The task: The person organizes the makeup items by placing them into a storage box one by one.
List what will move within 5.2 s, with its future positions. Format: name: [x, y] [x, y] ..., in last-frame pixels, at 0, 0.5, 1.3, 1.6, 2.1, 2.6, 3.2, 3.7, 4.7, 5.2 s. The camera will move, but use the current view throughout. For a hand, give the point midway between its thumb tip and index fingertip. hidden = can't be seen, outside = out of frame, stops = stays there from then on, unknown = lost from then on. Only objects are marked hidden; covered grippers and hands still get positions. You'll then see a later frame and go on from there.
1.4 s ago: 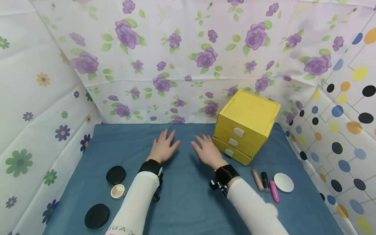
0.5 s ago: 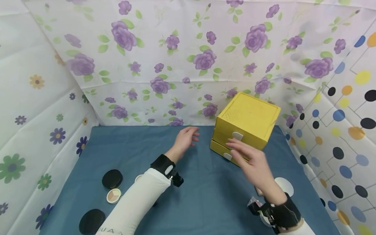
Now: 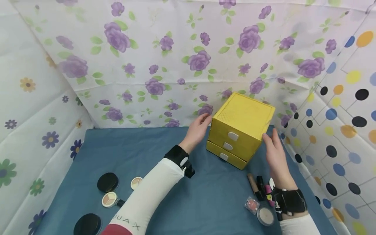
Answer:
yellow three-drawer storage box: [240, 130] [240, 130] [233, 132] [228, 134] [210, 133] [196, 131] [189, 127] stops
left hand: [207, 114] [215, 117] [207, 121] [200, 125] [184, 126] [171, 123] [166, 120] stops
right hand: [266, 130] [258, 131] [253, 133] [248, 135] [231, 131] [217, 126] [211, 123] [210, 122] [187, 142] [185, 136]

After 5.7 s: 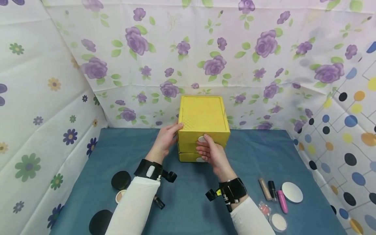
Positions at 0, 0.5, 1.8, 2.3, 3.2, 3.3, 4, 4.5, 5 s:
right hand: [198, 139] [199, 140] [200, 159] [200, 163] [200, 166] [200, 166] [230, 171] [259, 167] [271, 169]

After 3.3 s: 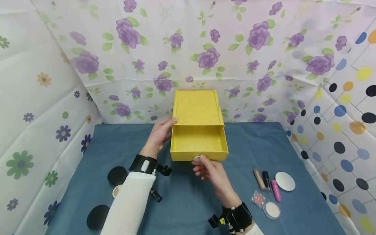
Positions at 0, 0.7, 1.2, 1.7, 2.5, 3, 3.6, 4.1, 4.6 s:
right hand: [195, 159] [224, 163] [253, 159] [264, 161] [279, 169] [277, 175] [278, 176] [282, 176] [286, 171]

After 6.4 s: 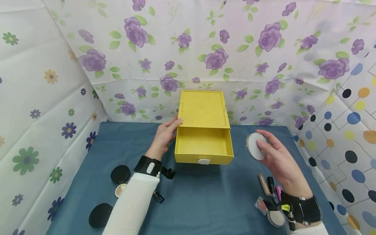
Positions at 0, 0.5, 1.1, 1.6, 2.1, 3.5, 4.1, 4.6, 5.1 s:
round white compact: [257, 146] [243, 138] [230, 135] [220, 137] [210, 141] [203, 147] [194, 148] [187, 149] [186, 149]
right hand: [253, 136] [241, 129] [227, 126] [215, 130] [206, 134] [198, 141] [191, 144] [187, 147] [187, 147]

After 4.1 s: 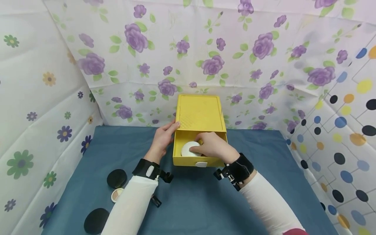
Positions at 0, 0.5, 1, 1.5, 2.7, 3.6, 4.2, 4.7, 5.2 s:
right hand: [189, 146] [185, 149] [185, 150] [186, 150] [189, 139] [206, 121] [219, 114] [218, 123] [219, 123]

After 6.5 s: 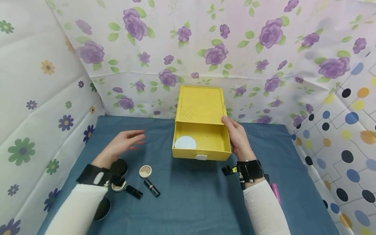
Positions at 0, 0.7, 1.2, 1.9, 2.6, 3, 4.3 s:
round black-lidded powder jar: [119, 168] [118, 168] [119, 168] [121, 166] [120, 165] [119, 162] [120, 153]
left hand: [145, 133] [122, 162] [123, 165] [125, 165] [125, 157] [124, 154] [119, 145]

